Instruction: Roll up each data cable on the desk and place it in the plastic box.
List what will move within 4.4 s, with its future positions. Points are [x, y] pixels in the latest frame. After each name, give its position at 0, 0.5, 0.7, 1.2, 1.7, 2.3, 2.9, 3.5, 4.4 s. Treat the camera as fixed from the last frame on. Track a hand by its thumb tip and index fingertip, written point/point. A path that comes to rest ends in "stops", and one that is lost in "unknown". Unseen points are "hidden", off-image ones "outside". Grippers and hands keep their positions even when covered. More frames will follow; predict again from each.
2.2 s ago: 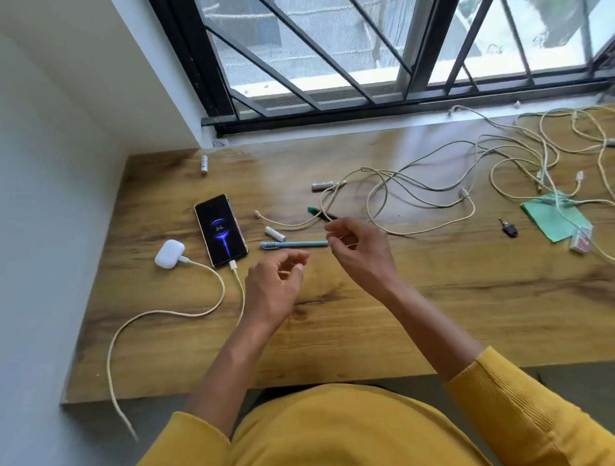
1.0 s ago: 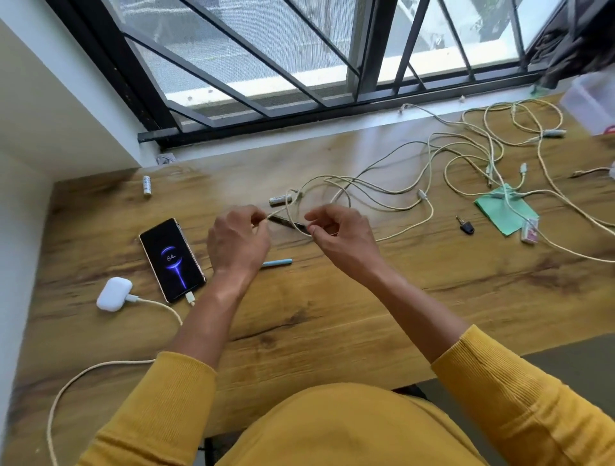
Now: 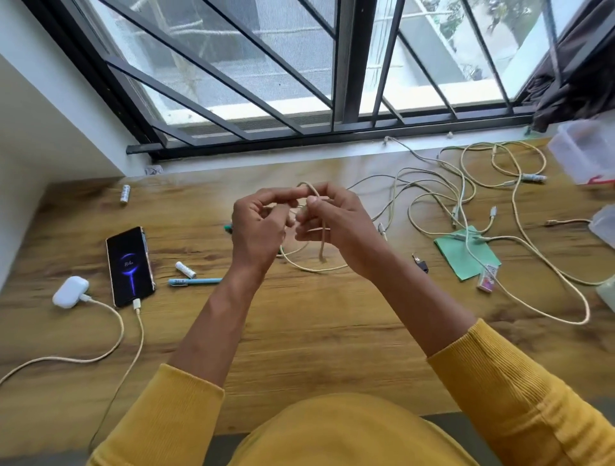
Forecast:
cream data cable: [307, 207] [312, 186] [332, 163] [380, 181] [397, 190] [372, 201] [375, 175] [411, 157] [378, 179]
left hand: [285, 207]/[300, 192] [311, 191]/[316, 188] [320, 209]/[327, 208] [356, 224]/[369, 223] [356, 217]/[359, 226] [368, 198]/[360, 190] [357, 202]/[367, 219] [370, 202]/[381, 204] [360, 196]/[367, 193]
right hand: [310, 201]/[302, 200] [325, 160]/[304, 168] [375, 108]/[345, 103] [382, 132]/[366, 116] [406, 162]/[408, 135] [377, 211]/[365, 219] [409, 157]/[390, 162] [444, 112]/[417, 96] [373, 183]/[372, 191]

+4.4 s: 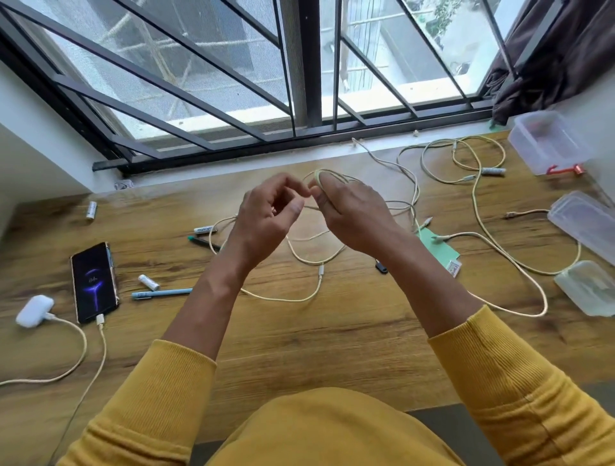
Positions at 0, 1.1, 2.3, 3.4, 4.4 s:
cream data cable: [321, 183] [356, 114] [311, 202] [320, 180] [334, 183]
left hand: [300, 201]/[307, 197] [328, 193]/[339, 199] [278, 154]/[284, 163] [292, 171]/[297, 185] [318, 195]/[319, 184]
right hand: [312, 187]/[317, 194] [369, 51]/[341, 54] [302, 185]/[309, 224] [302, 162]/[277, 176] [326, 151]/[295, 151]

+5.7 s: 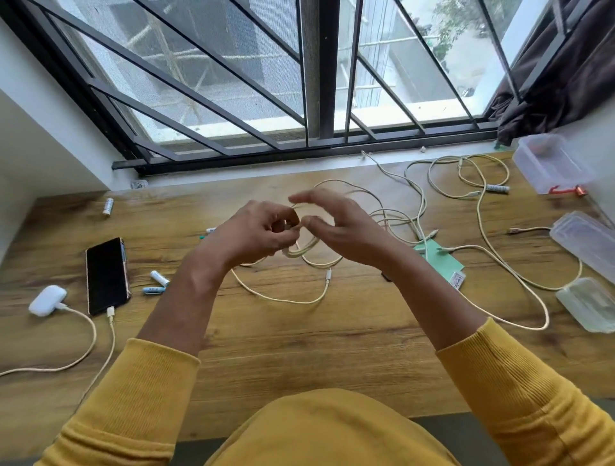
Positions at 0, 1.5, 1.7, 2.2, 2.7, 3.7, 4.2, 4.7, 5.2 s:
cream data cable: [302, 238] [314, 218] [313, 218] [290, 217] [300, 222] [286, 228] [294, 222] [300, 218] [302, 213]
left hand: [296, 233]/[296, 238] [287, 200]/[301, 202] [288, 194]/[299, 197] [263, 189]/[278, 192] [274, 197]/[283, 200] [259, 207]/[270, 206] [263, 203]/[276, 202] [276, 201]/[289, 201] [287, 195]/[298, 196]
right hand: [308, 218]/[293, 204] [336, 201]/[324, 200] [329, 216]/[316, 207] [292, 231]/[289, 223] [309, 222]/[292, 220] [288, 223]/[281, 204] [311, 199]/[315, 193] [320, 200]/[320, 194] [312, 210]/[305, 196]

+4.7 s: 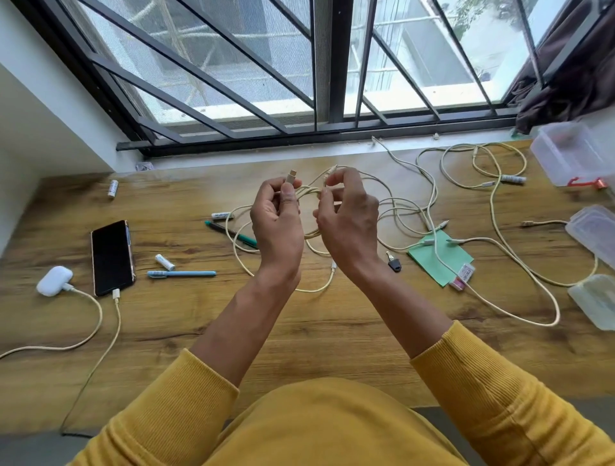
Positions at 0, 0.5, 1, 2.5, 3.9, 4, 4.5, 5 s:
left hand: [283, 187]/[296, 187] [294, 181]/[306, 182] [288, 187]/[301, 186] [299, 205]/[303, 193] [301, 212]/[302, 195] [298, 210]/[287, 184] [289, 203]/[295, 193] [289, 202]/[293, 186]
right hand: [328, 187]/[329, 180] [320, 197]/[313, 183] [318, 195]/[310, 188] [319, 196]/[312, 204] [329, 192]/[323, 206] [324, 192]/[319, 203] [314, 205]/[311, 217] [324, 198]/[319, 208]

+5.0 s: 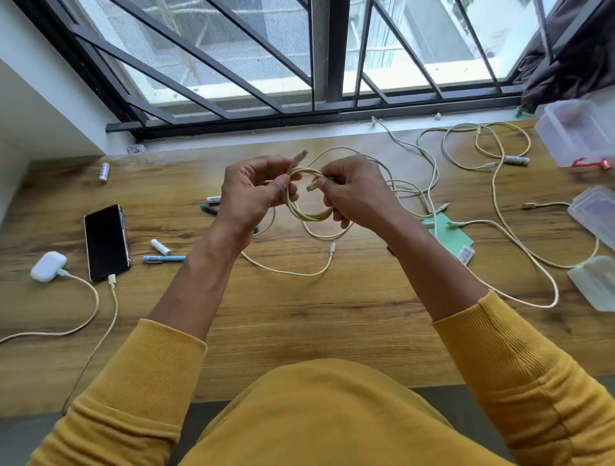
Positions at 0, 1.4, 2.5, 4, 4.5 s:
cream data cable: [309, 194] [325, 206] [304, 232] [413, 206] [484, 184]
left hand: [285, 183]/[290, 167] [305, 176]/[307, 167] [304, 216]/[305, 208] [394, 190]/[401, 184] [452, 183]/[451, 178]
right hand: [322, 179]/[316, 189] [321, 189]/[317, 213] [319, 218]/[314, 219] [431, 211]/[437, 200] [507, 192]/[509, 184]

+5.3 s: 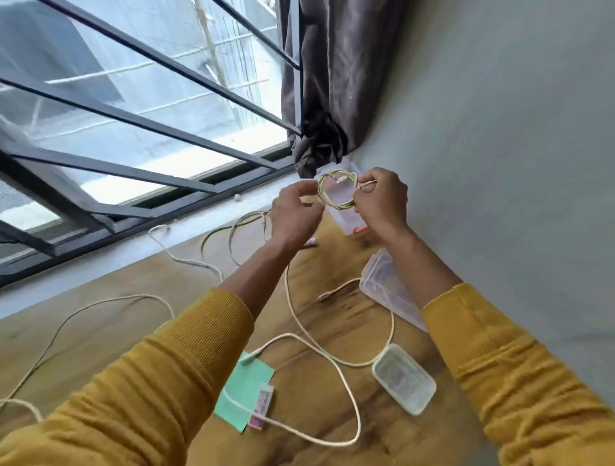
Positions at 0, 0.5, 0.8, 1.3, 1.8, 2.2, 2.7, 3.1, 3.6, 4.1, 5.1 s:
cream data cable: [338, 189] [340, 195] [340, 228] [344, 228] [340, 233] [332, 233] [327, 236] [329, 237] [332, 237] [342, 241] [342, 241]
clear plastic box with red latches: [344, 199] [346, 208] [347, 239] [348, 240] [345, 237] [345, 237] [344, 237] [345, 237] [345, 238] [349, 243] [349, 243]
left hand: [321, 203]/[323, 186] [332, 210]/[328, 188] [331, 244]/[325, 223] [339, 249]/[328, 227] [343, 254]/[314, 218] [341, 255]/[314, 218] [340, 256]/[315, 219] [340, 261]/[318, 219] [342, 261]/[314, 218] [335, 263]/[314, 220] [96, 461]/[105, 442]
right hand: [362, 196]/[356, 186] [359, 201]/[358, 194] [356, 234]/[355, 223] [371, 234]/[366, 220] [364, 236]/[363, 226] [338, 241]/[333, 212] [339, 234]/[334, 221] [334, 237]/[334, 231] [340, 243]/[340, 225] [372, 231]/[360, 211] [124, 420]/[119, 408]

